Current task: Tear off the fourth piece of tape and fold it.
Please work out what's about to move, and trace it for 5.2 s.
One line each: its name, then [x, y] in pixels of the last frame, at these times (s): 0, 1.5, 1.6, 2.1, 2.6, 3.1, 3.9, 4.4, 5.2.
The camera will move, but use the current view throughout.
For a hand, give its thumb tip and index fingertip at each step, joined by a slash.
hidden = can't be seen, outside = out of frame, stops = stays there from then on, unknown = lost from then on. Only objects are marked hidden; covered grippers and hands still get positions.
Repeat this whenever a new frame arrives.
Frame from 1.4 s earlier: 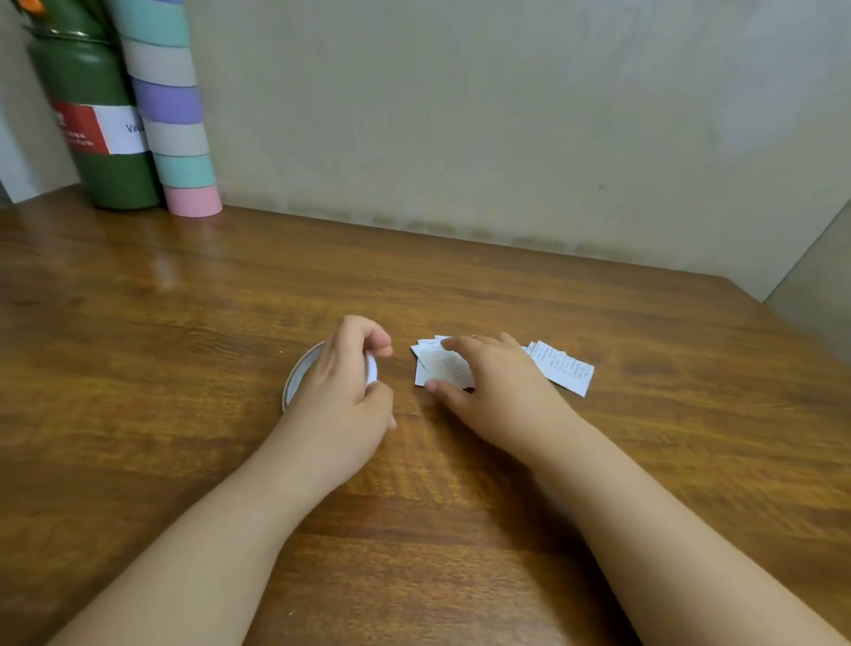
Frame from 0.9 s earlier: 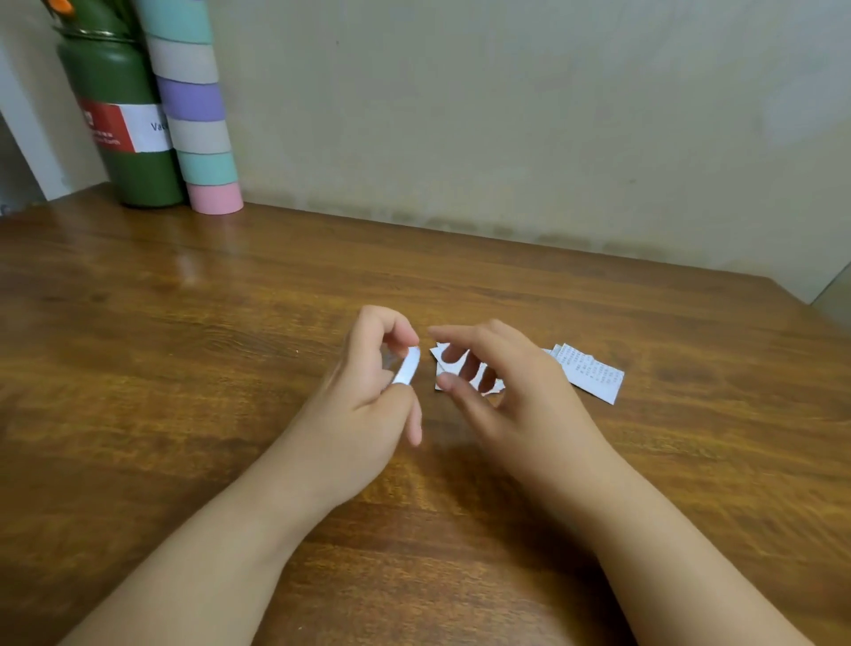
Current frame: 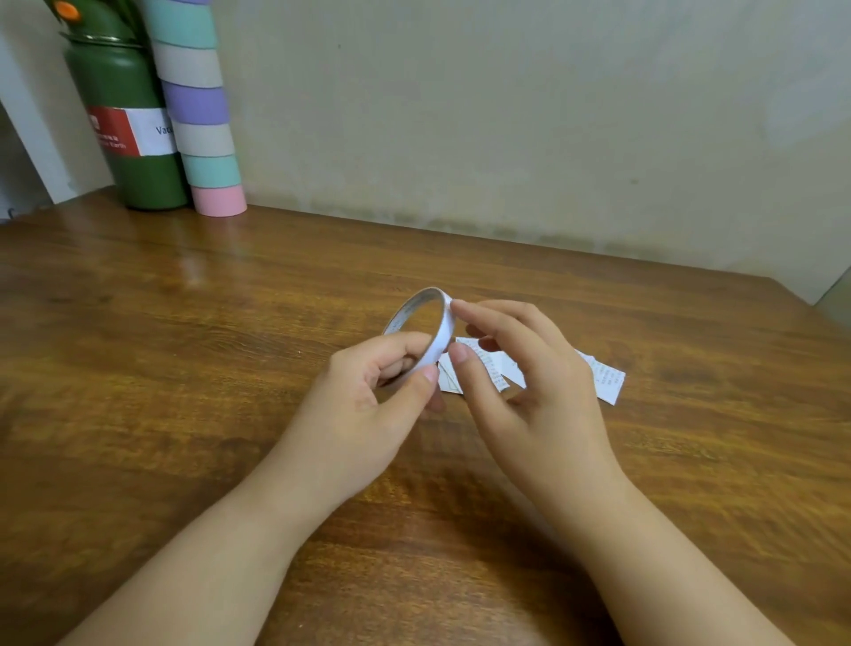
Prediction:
white tape roll: [416, 338] [418, 357] [416, 357] [403, 374] [431, 382] [393, 340] [397, 362] [375, 389] [372, 395]
small piece of double-sided tape: hidden hidden hidden hidden [436, 362] [470, 295] [442, 303] [441, 287] [408, 320]
left hand: [439, 365]/[469, 358] [431, 356]/[446, 374] [430, 356]/[445, 374] [427, 362]/[430, 381] [428, 358]/[443, 388] [394, 333]/[428, 308] [398, 343]/[422, 296] [407, 369]/[455, 295] [416, 336]/[423, 335]
right hand: [459, 342]/[450, 301] [440, 356]/[443, 351] [438, 356]/[439, 356] [428, 361]/[427, 368] [436, 368]/[434, 381] [501, 322]/[458, 299] [495, 322]/[435, 304] [515, 311]/[438, 287] [473, 351]/[409, 313]

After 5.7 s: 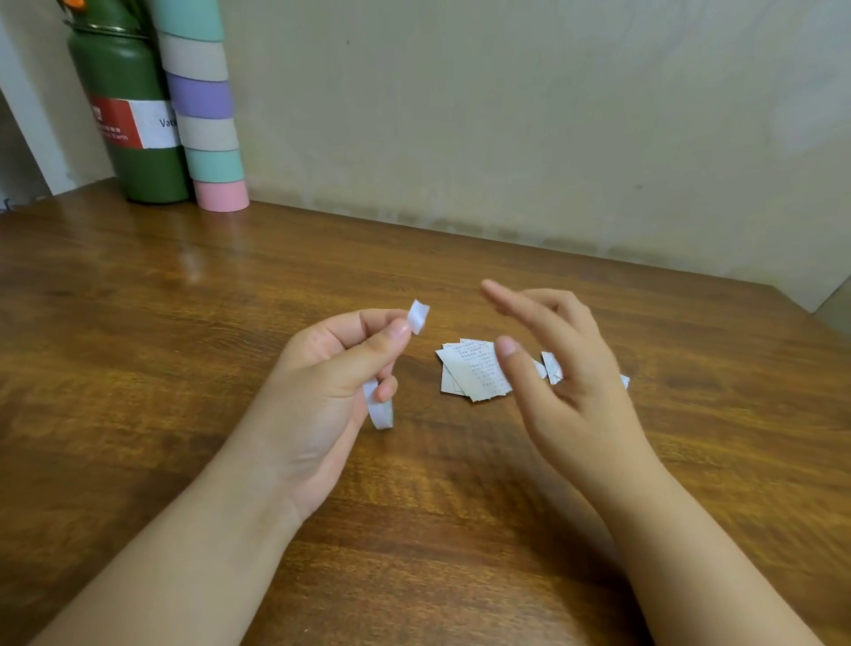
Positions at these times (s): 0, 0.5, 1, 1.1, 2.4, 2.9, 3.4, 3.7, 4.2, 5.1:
white tape roll: [378, 396] [379, 351] [377, 345] [374, 344] [382, 354] [388, 360] [389, 360] [391, 364] [394, 364] [400, 366]
small piece of double-sided tape: [418, 316] [476, 335] [486, 332] [489, 334] [488, 338] [487, 336] [489, 338] [487, 336] [486, 341] [485, 345]
left hand: [414, 333]/[431, 332] [462, 355]/[497, 336] [478, 391]/[501, 331] [477, 393]/[503, 329] [474, 393]/[511, 339] [469, 393]/[505, 340] [469, 392]/[507, 342] [488, 401]/[507, 338] [472, 398]/[510, 351] [484, 401]/[517, 355]
right hand: [501, 337]/[479, 285] [489, 345]/[485, 344] [480, 348]/[479, 346] [479, 348]/[478, 351] [482, 357]/[475, 361] [480, 353]/[477, 352] [484, 354]/[480, 357] [482, 351]/[478, 353] [490, 355]/[480, 358] [488, 348]/[488, 356]

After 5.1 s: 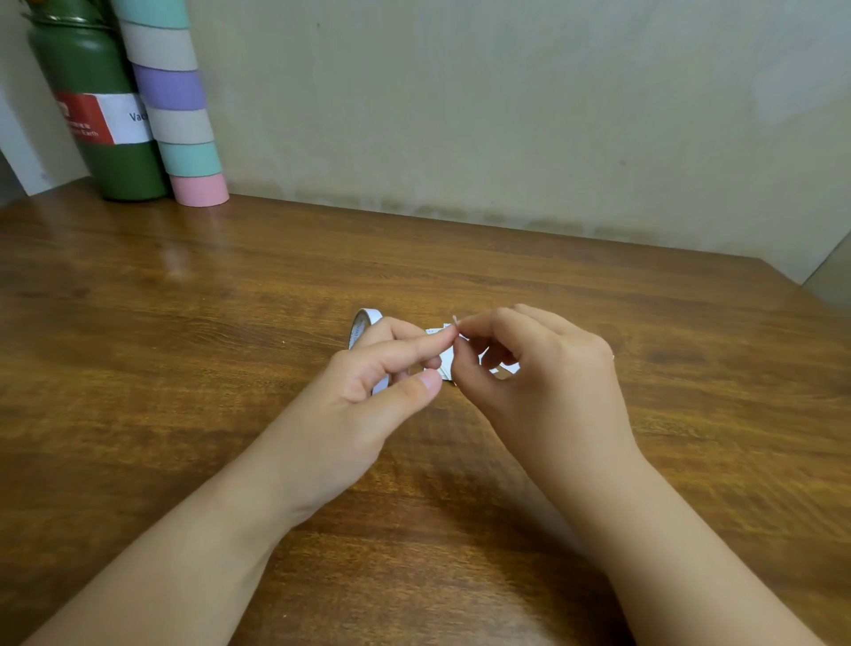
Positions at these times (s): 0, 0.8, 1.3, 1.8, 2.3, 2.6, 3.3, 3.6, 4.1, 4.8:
white tape roll: [368, 349] [352, 336] [357, 341] [359, 341] [359, 339] [361, 342] [353, 338] [356, 343] [361, 343] [363, 361]
left hand: [454, 380]/[488, 333] [450, 376]/[480, 321] [435, 371]/[483, 328] [428, 363]/[475, 327] [424, 359]/[475, 328] [423, 354]/[471, 316] [451, 380]/[484, 327] [438, 375]/[479, 336] [424, 363]/[474, 337] [419, 354]/[469, 327]
right hand: [461, 328]/[463, 336] [452, 332]/[450, 342] [452, 337]/[447, 344] [452, 336]/[447, 340] [452, 333]/[447, 340] [455, 330]/[448, 338] [452, 339]/[450, 340] stops

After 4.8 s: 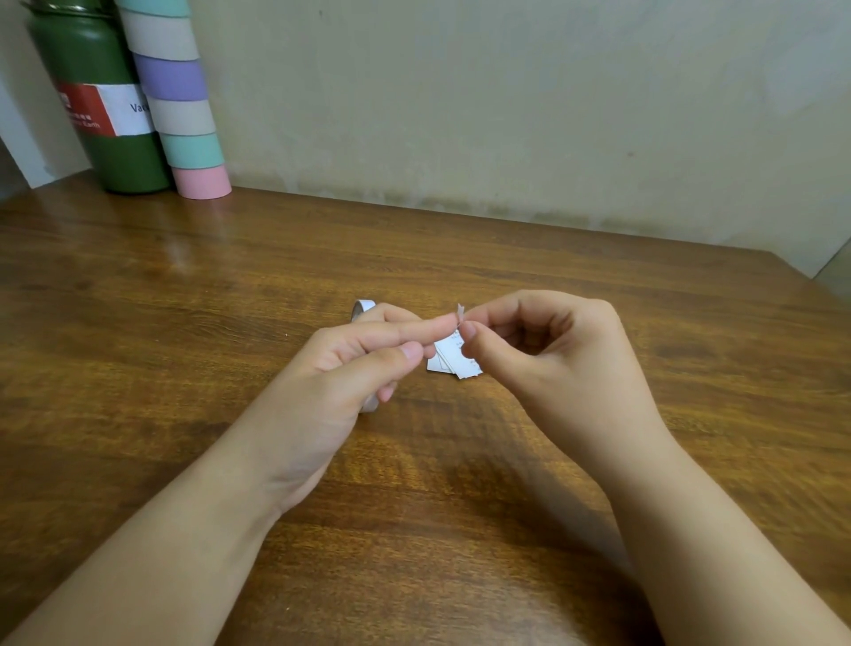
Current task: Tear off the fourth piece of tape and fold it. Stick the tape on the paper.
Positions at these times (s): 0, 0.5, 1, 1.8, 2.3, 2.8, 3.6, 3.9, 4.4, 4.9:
white tape roll: [366, 353] [366, 353] [364, 352] [345, 328] [343, 327] [343, 327] [338, 327] [339, 328] [338, 327] [344, 333]
small piece of double-sided tape: [460, 314] [460, 313] [463, 316] [432, 320] [433, 323] [432, 324] [429, 326] [430, 326] [427, 323] [429, 347]
white tape backing scrap: hidden hidden [467, 318] [587, 329] [601, 317] [602, 318] hidden hidden hidden hidden
printed paper square: [460, 353] [460, 353] [460, 353] [460, 353] [460, 353] [460, 353] [458, 350] [461, 345] [475, 392] [475, 428]
left hand: [422, 346]/[474, 319] [424, 354]/[477, 325] [421, 348]/[473, 321] [396, 327]/[440, 328] [402, 329]/[442, 325] [397, 326]/[438, 327] [400, 327]/[437, 327] [401, 328]/[439, 328] [396, 326]/[435, 327] [412, 365]/[437, 362]
right hand: [459, 330]/[454, 338] [454, 326]/[455, 338] [464, 330]/[460, 340] [591, 327]/[587, 341] [604, 309]/[599, 325] [620, 311]/[619, 313] [462, 369]/[463, 338] [479, 352]/[468, 354] [484, 360]/[503, 387] [442, 342]/[423, 317]

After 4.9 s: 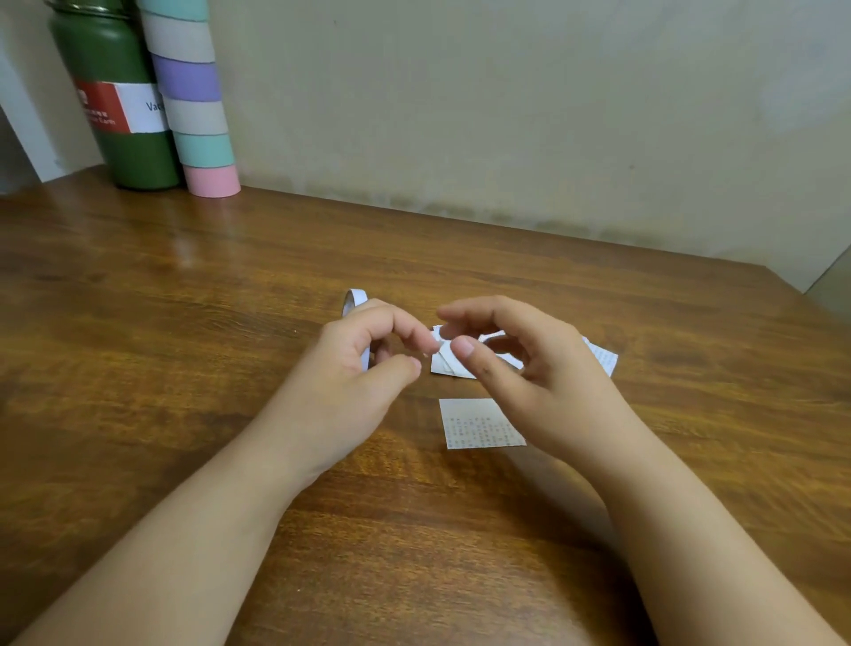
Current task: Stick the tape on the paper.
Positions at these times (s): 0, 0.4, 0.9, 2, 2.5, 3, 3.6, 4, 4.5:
white tape roll: [356, 329] [357, 332] [342, 333] [372, 363] stops
small piece of double-sided tape: [439, 345] [441, 349] [447, 353] [479, 419] [481, 421] [483, 424] hidden hidden hidden
left hand: [422, 362]/[446, 359] [419, 371]/[447, 356] [419, 382]/[461, 347] [463, 427]/[476, 428] [464, 434]/[477, 429] [475, 442]/[494, 422] [476, 441]/[494, 417] [476, 440]/[495, 421] [462, 437]/[490, 429]
right hand: [451, 340]/[434, 315] [445, 350]/[437, 353] [450, 356]/[448, 366] [499, 402]/[479, 429] [498, 403]/[480, 432] [498, 400]/[482, 431] [533, 386]/[501, 412] [516, 407]/[481, 422] [523, 419]/[480, 428]

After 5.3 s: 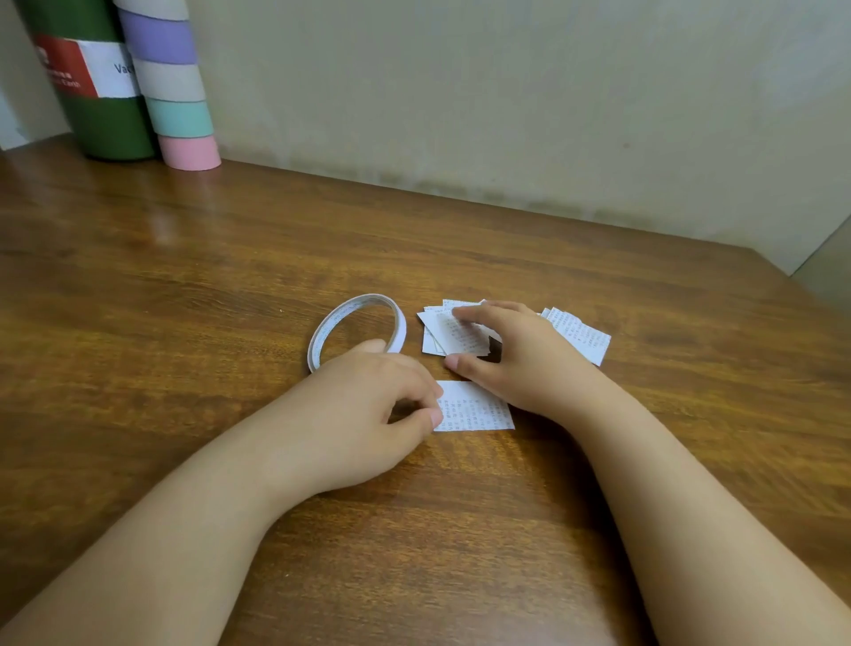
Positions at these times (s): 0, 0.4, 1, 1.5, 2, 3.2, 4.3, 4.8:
printed paper square: [472, 405] [472, 405] [472, 406] [470, 409] [473, 423] hidden hidden hidden
printed paper square: [456, 330] [458, 329] [485, 318] [492, 399] [473, 397] [475, 399] stops
left hand: [450, 409]/[450, 424] [441, 406]/[450, 418] [438, 418]/[449, 414] [453, 443]/[461, 404] [438, 446]/[456, 409] [446, 446]/[455, 416] [436, 442]/[450, 410] [433, 439]/[442, 419]
right hand: [446, 352]/[451, 304] [452, 339]/[449, 345] [534, 308]/[527, 320] [510, 366]/[493, 373] [489, 367]/[493, 347] [488, 388]/[492, 355] [483, 395]/[479, 348] [482, 395]/[478, 349]

